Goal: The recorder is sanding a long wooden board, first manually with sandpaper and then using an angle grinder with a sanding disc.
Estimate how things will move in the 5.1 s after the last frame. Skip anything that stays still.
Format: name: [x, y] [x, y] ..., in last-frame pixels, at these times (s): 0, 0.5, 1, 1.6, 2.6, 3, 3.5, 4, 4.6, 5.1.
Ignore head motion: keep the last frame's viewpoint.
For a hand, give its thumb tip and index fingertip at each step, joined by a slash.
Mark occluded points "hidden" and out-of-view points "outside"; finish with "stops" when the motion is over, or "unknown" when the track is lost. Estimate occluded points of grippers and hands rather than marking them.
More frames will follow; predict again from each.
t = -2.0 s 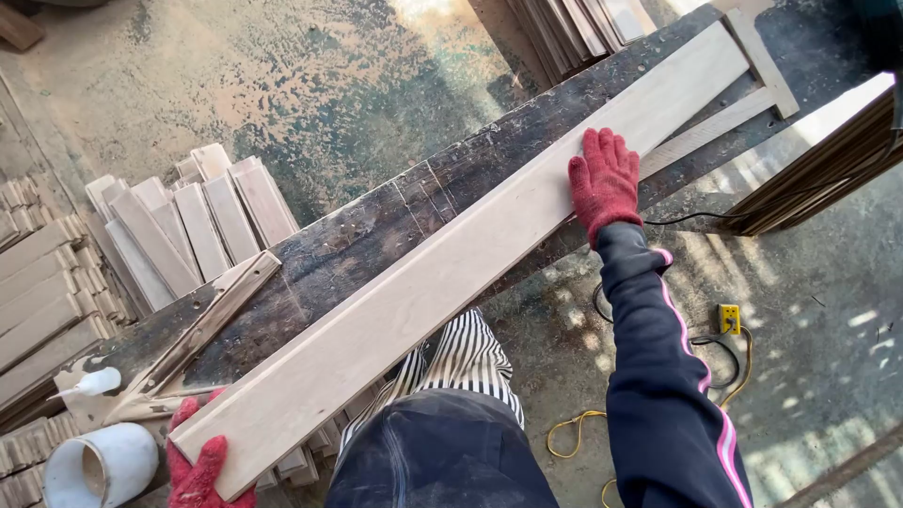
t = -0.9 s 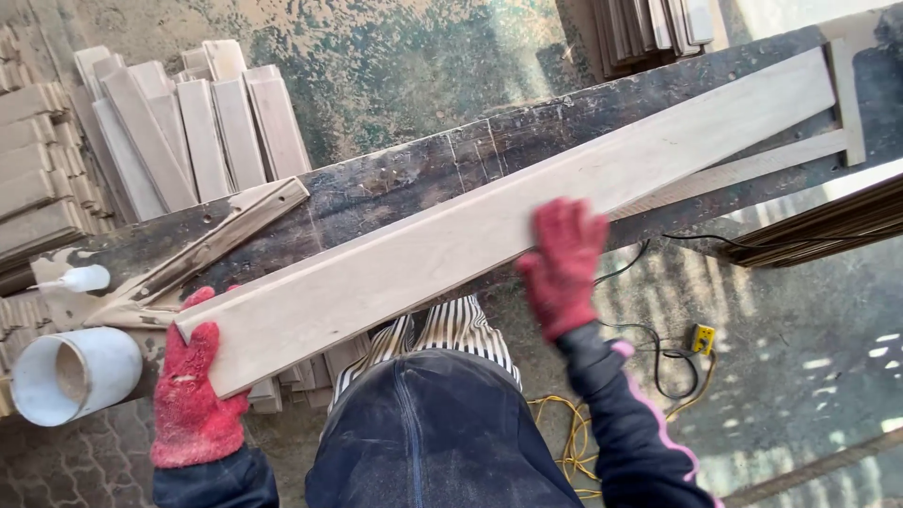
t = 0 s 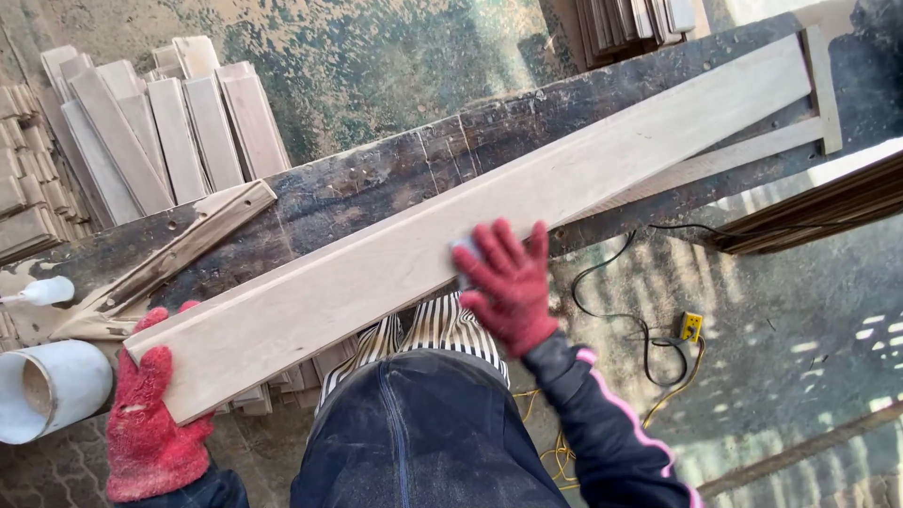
long pale wooden board: [480, 223] [486, 221] [477, 223] [458, 228] [432, 232] [430, 235] [423, 234] [444, 227] [483, 216] [482, 220]
small blue-gray sandpaper piece: [476, 248] [397, 284] [441, 263] [434, 249] [350, 317] [340, 314] [360, 311] [490, 221] [480, 246] [363, 280]
left hand: [163, 357]/[159, 314] [153, 355]/[153, 312] [148, 342]/[152, 308] [145, 339]/[149, 305] [142, 334]/[149, 297] [146, 337]/[151, 299] [145, 330]/[154, 292] [149, 343]/[154, 302] [170, 351]/[171, 311] [167, 356]/[171, 313]
right hand: [454, 302]/[451, 245] [359, 377]/[359, 296] [384, 344]/[372, 290] [423, 266]/[427, 244] [337, 328]/[336, 317] [337, 320]/[336, 306] [342, 334]/[352, 313] [480, 234]/[483, 226] [475, 256]/[468, 253] [374, 350]/[356, 273]

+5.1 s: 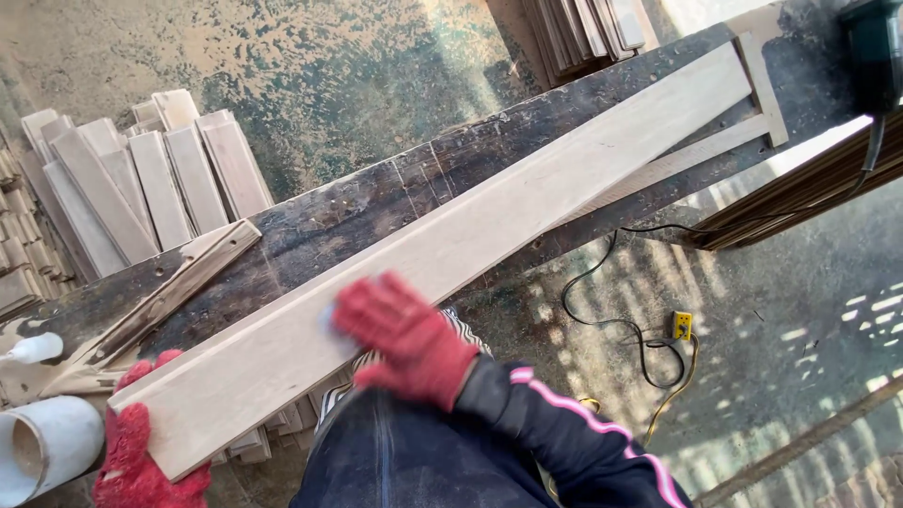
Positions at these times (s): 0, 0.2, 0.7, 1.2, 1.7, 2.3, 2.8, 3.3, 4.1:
long pale wooden board: [451, 247] [431, 265] [400, 277] [301, 418] [247, 452] [298, 421] [278, 455] [295, 399] [381, 284]
small blue-gray sandpaper piece: [339, 317] [558, 165] [222, 397] [296, 372] [356, 353] [254, 425] outside [196, 435] [275, 339]
left hand: [139, 414]/[141, 368] [127, 410]/[137, 365] [7, 447]/[105, 338] outside/[86, 388] outside/[43, 426] outside/[99, 397] outside/[93, 380] [18, 483]/[43, 427] [20, 447]/[114, 344]
right hand: [354, 386]/[332, 311] [543, 188]/[556, 152] [277, 474]/[220, 400] outside/[181, 489] [386, 386]/[336, 359] [331, 445]/[249, 432] outside/[140, 503] outside/[59, 462] [280, 413]/[255, 324]

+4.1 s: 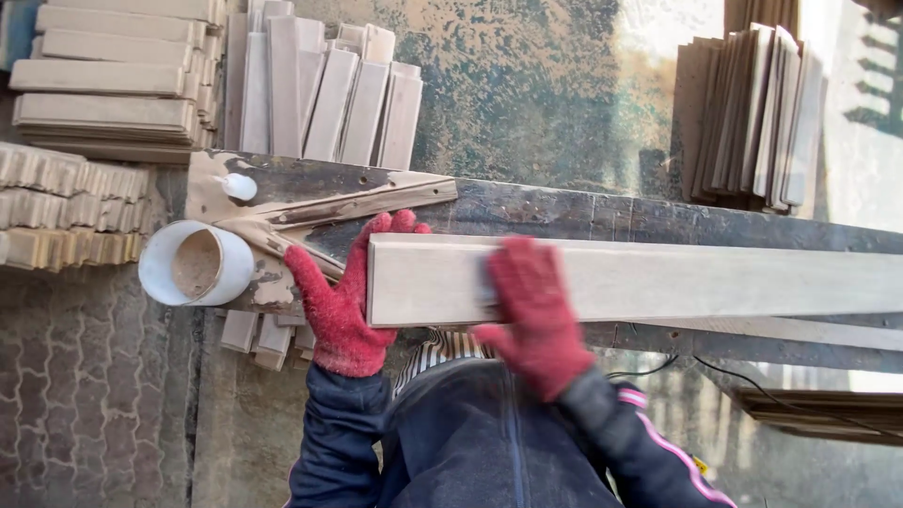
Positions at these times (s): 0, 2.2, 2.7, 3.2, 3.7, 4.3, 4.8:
long pale wooden board: [656, 282] hidden hidden [697, 264] [611, 263] [604, 258] [617, 265]
small blue-gray sandpaper piece: [494, 278] [732, 238] [716, 272] [803, 267] [722, 290] [767, 255] [805, 265]
right hand: [462, 343]/[486, 257] [694, 254]/[736, 222] [686, 286]/[711, 252] [779, 272]/[817, 247] [702, 336]/[737, 268] [741, 267]/[759, 236] [783, 275]/[792, 243]

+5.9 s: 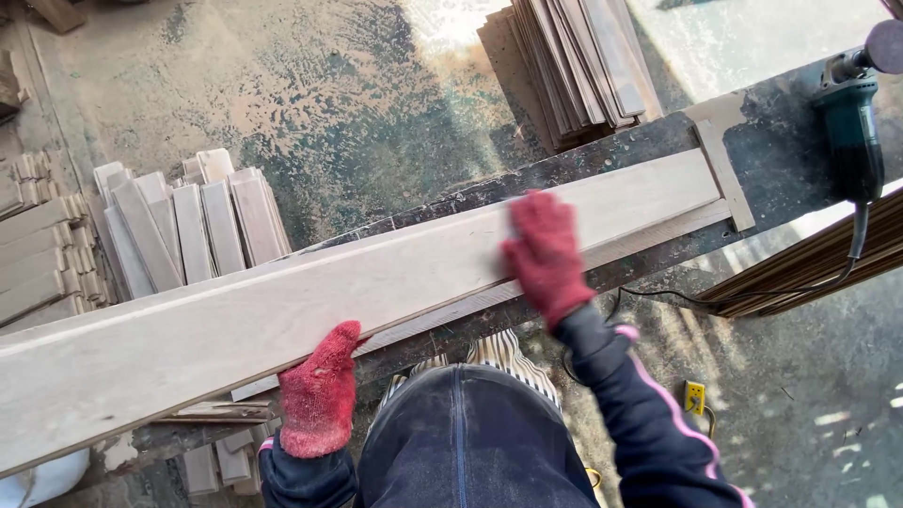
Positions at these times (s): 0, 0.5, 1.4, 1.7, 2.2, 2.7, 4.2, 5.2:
long pale wooden board: [360, 289] [359, 290] [339, 291] [342, 294] [351, 289] [357, 290] [343, 297] [391, 295]
small blue-gray sandpaper piece: [463, 242] [407, 269] [495, 206] [454, 222] [487, 222] [527, 206] [456, 269] [571, 209]
left hand: [348, 348]/[353, 329] [348, 358]/[360, 327] [344, 355]/[357, 324] [349, 362]/[363, 325] [346, 358]/[361, 324] [353, 361]/[355, 327] [353, 345]/[314, 310] [284, 337]/[284, 342]
right hand: [502, 247]/[512, 205] [415, 302]/[410, 247] [473, 252]/[489, 194] [444, 274]/[449, 210] [471, 258]/[469, 211] [504, 237]/[513, 194] [455, 336]/[443, 283] [563, 248]/[551, 203]

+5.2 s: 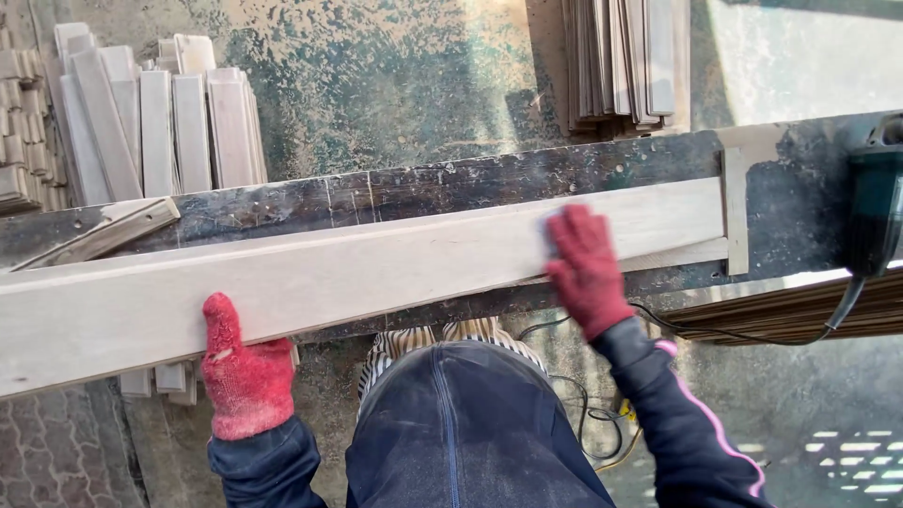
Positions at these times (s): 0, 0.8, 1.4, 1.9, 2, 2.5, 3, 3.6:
long pale wooden board: [346, 277] [353, 267] [345, 268] [339, 265] [333, 258] [304, 257] [314, 242] [328, 250]
small blue-gray sandpaper piece: [557, 233] [649, 200] [497, 247] [531, 244] [440, 264] [410, 242] [269, 272] [357, 260]
left hand: [212, 305]/[218, 305] [199, 306]/[208, 291] [171, 312]/[190, 302] [193, 285]/[197, 276] [210, 277]/[211, 270] outside outside outside
right hand: [537, 274]/[538, 220] [624, 221]/[647, 189] [496, 273]/[513, 215] [489, 298]/[533, 227] [419, 318]/[441, 243] [426, 274]/[396, 229] [264, 293]/[258, 259] [386, 277]/[355, 246]

